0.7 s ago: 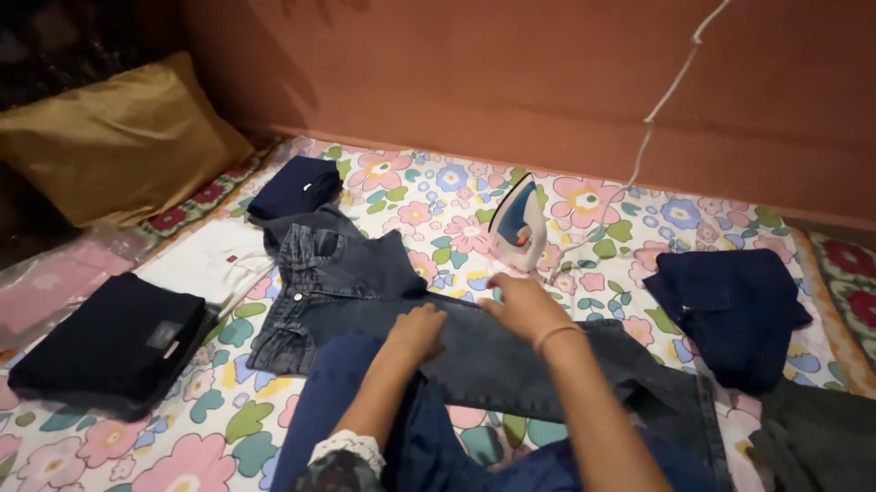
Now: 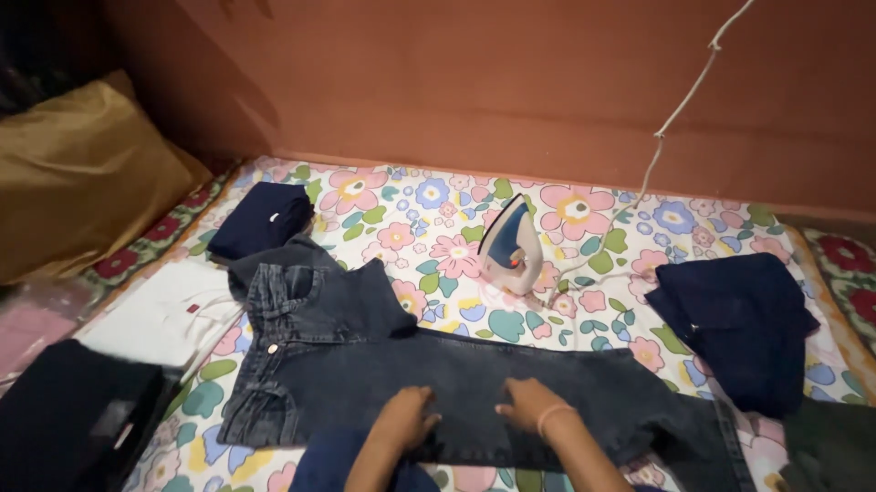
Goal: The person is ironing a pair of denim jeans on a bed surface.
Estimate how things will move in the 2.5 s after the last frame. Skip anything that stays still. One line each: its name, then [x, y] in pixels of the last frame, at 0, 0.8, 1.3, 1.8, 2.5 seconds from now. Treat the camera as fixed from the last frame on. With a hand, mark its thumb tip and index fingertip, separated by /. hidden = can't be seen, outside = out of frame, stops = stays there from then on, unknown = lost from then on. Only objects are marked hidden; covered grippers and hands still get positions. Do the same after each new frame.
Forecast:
dark grey-blue denim jeans: [418, 369] [418, 369] [402, 347] [416, 376] [423, 389]
left hand: [437, 420]/[433, 398] [397, 286]/[374, 250] [395, 303]/[379, 256] [380, 376]/[379, 351] [361, 339]/[329, 317]

